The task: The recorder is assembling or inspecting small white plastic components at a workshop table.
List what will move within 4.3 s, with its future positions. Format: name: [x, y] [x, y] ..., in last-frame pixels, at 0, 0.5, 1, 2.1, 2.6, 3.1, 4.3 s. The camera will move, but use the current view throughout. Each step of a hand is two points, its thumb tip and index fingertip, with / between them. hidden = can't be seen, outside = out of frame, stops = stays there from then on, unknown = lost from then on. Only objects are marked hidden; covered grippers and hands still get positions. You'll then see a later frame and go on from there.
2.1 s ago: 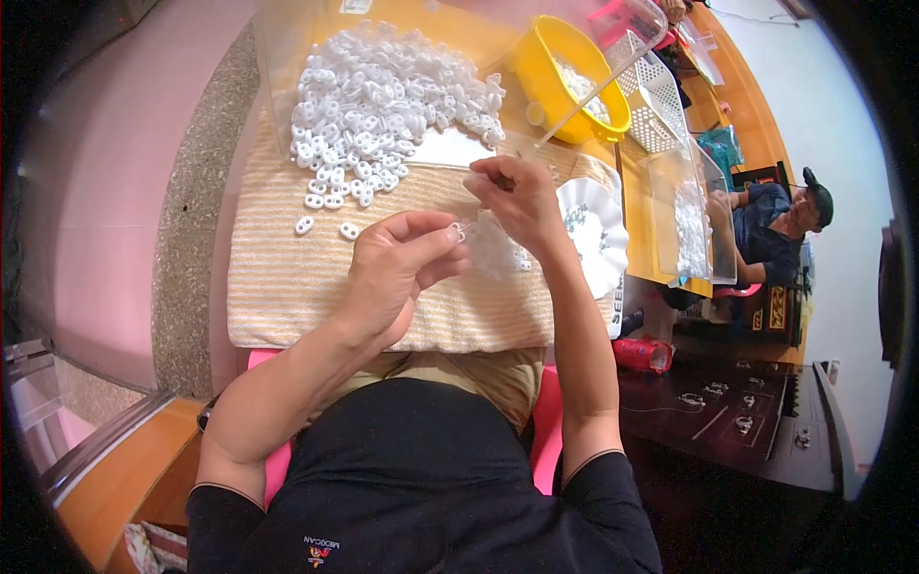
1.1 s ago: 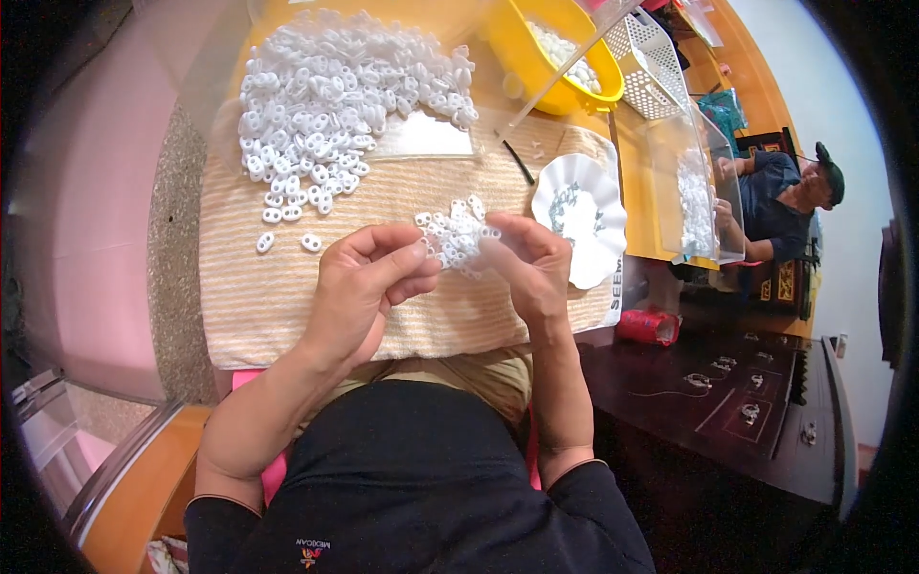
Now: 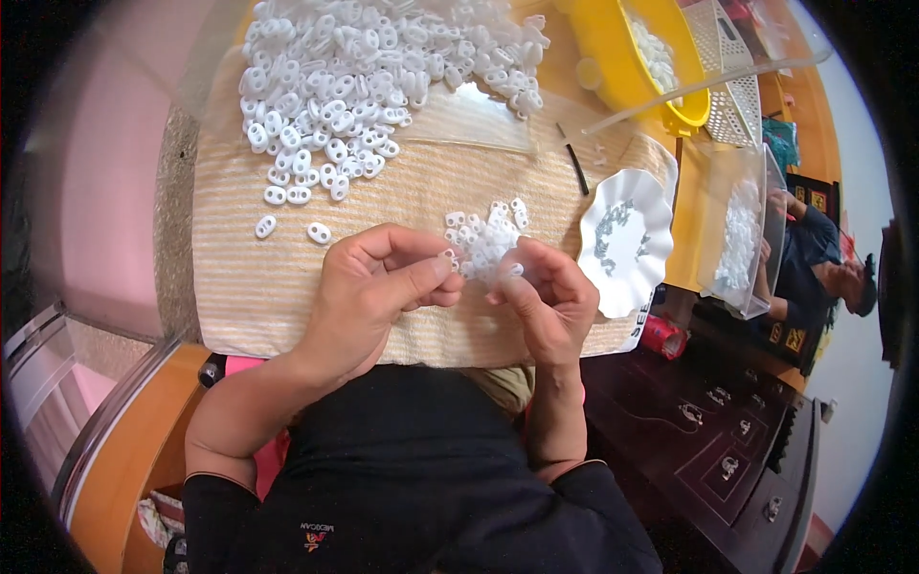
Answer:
small white plastic insert: [449, 260] [462, 280] [464, 281] hidden [464, 288] [465, 288] [471, 291]
white oval two-hole plastic shell: [511, 270] [490, 271] [486, 271] [489, 277] [490, 278] [486, 282] [484, 285]
left hand: [439, 264]/[443, 249] [451, 280]/[459, 270] [453, 285]/[460, 268] unknown
right hand: [512, 276]/[522, 237] [496, 282]/[495, 249] [486, 288]/[489, 249] [492, 294]/[490, 256] [495, 294]/[489, 257] [494, 298]/[485, 263] [484, 299]/[481, 265]

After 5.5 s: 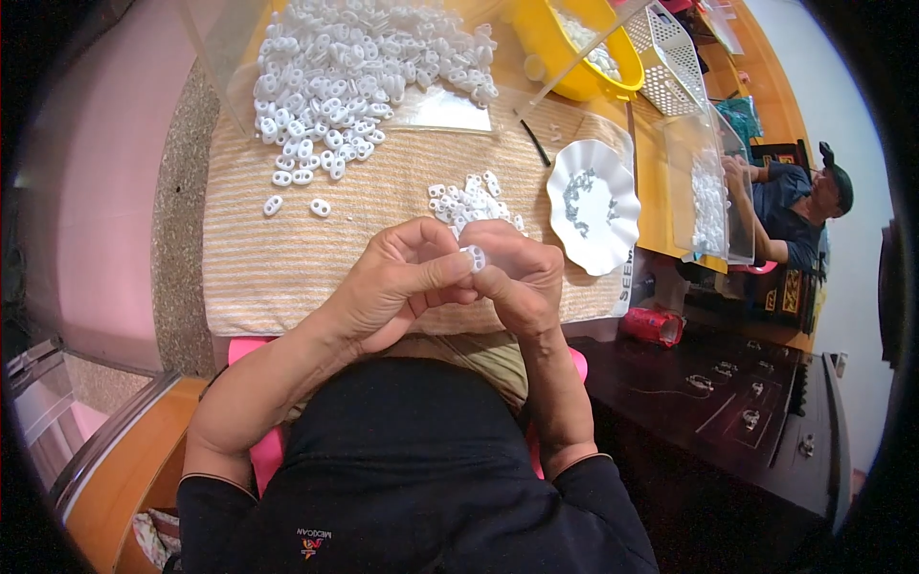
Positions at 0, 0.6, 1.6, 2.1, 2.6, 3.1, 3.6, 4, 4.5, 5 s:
small white plastic insert: [468, 257] [476, 255] [488, 281] [485, 276] [541, 228] [633, 54] hidden hidden hidden hidden
white oval two-hole plastic shell: [475, 258] [477, 253] [488, 281] [486, 276] [541, 228] [633, 54] hidden hidden hidden hidden
left hand: [461, 260]/[454, 260] [466, 260]/[458, 256] [475, 271]/[479, 280] [470, 271]/[473, 277] [471, 257]/[472, 264] [464, 250]/[467, 252] [466, 248]/[467, 251] [469, 250]/[464, 252] [468, 246]/[464, 248] [455, 232]/[455, 233]
right hand: [476, 276]/[470, 242] [480, 266]/[474, 255] [488, 288]/[484, 257] [483, 285]/[478, 256] [543, 234]/[544, 209] [648, 62]/[648, 59] [521, 136]/[525, 124] [479, 139]/[492, 110] [489, 125]/[500, 105] [508, 175]/[510, 165]

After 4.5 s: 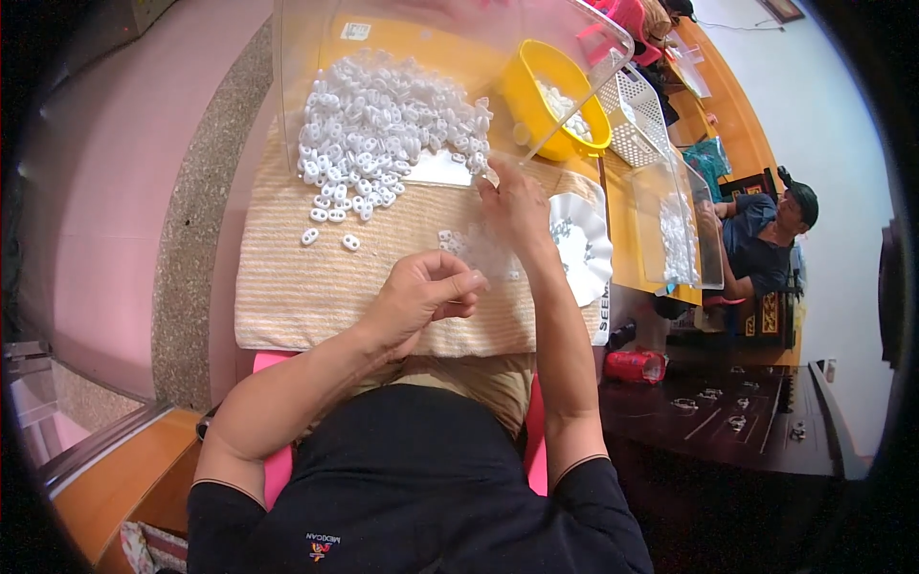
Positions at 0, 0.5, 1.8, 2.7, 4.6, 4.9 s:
right hand: [486, 183]/[494, 166] [501, 224]/[502, 216] [495, 287]/[498, 281] [476, 297]/[476, 290] [569, 266]/[569, 258] [571, 261]/[574, 256]

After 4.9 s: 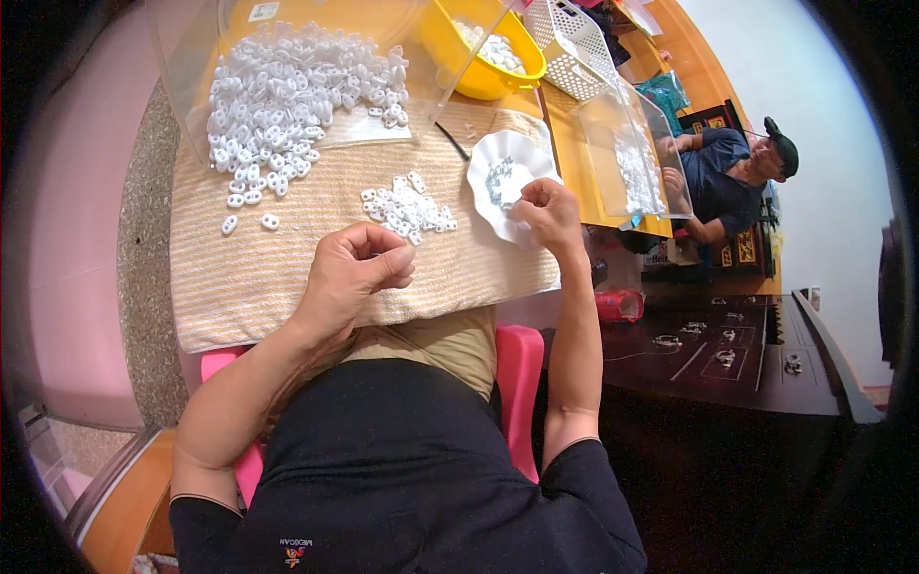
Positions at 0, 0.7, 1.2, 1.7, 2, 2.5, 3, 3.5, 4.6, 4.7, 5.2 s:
tiny metal spring: [511, 207] [472, 219] [418, 244] [421, 256] [420, 257] [420, 253] [415, 247] [414, 246] hidden hidden hidden
right hand: [518, 204]/[522, 198] [478, 223]/[481, 219] [427, 246]/[434, 235] [430, 257]/[417, 253] [429, 258]/[418, 254] [426, 260]/[417, 256] [425, 249]/[420, 245] [426, 249]/[421, 244] [419, 254]/[415, 261] [421, 253]/[415, 258] [451, 346]/[453, 322]

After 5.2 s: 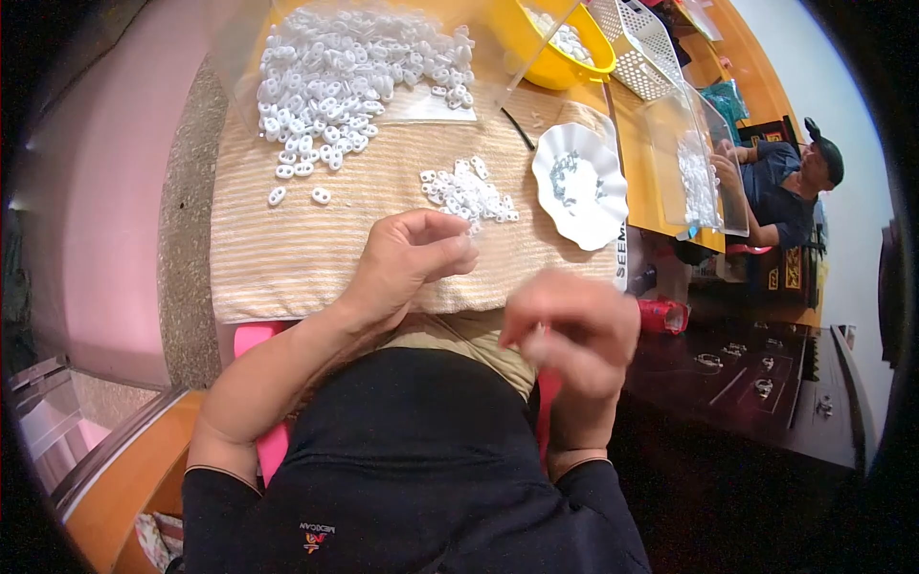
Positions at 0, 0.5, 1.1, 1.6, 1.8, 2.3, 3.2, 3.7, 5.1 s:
white oval two-hole plastic shell: [320, 195] [320, 195] [320, 195] [320, 195] [320, 195] [320, 195] [324, 199] hidden [506, 206]
left hand: [461, 241]/[466, 231] [462, 241]/[464, 231] [468, 235]/[470, 225] [461, 227]/[463, 217] [461, 227]/[464, 216] [470, 235]/[473, 225] [487, 264]/[487, 256] [491, 268]/[493, 264] [457, 231]/[461, 222]
right hand: [516, 351]/[518, 324] outside [493, 147]/[496, 129] [458, 106]/[448, 86] [459, 105]/[449, 91] [442, 103]/[444, 90] [336, 204]/[339, 193] [351, 195]/[346, 179] [511, 207]/[502, 190]

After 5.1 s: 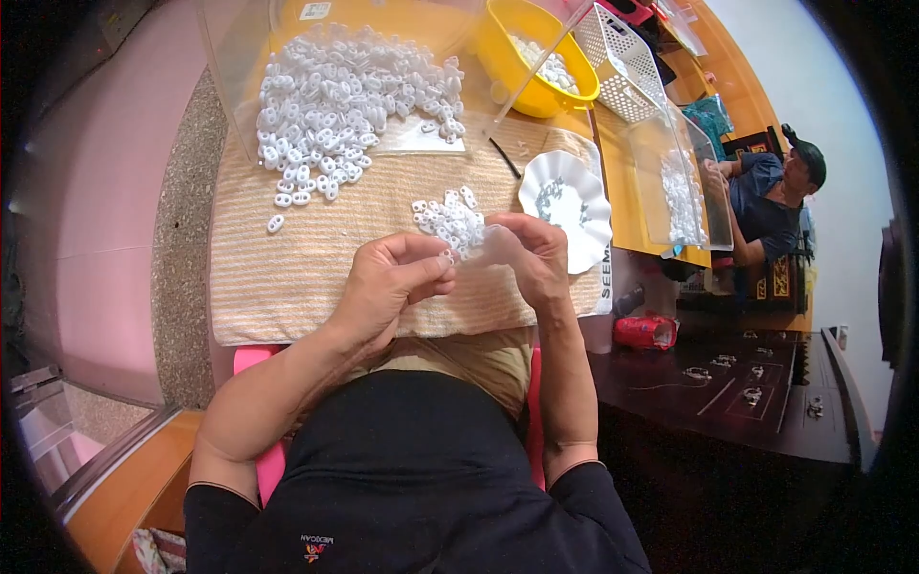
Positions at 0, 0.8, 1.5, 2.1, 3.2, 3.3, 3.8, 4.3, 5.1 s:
white oval two-hole plastic shell: [488, 234] [478, 236] [463, 248] [462, 248] [461, 252] [461, 252] [460, 253] [457, 257] [457, 260]
right hand: [493, 235]/[485, 218] [479, 245]/[475, 220] [468, 259]/[462, 234] [468, 265]/[459, 238] unknown

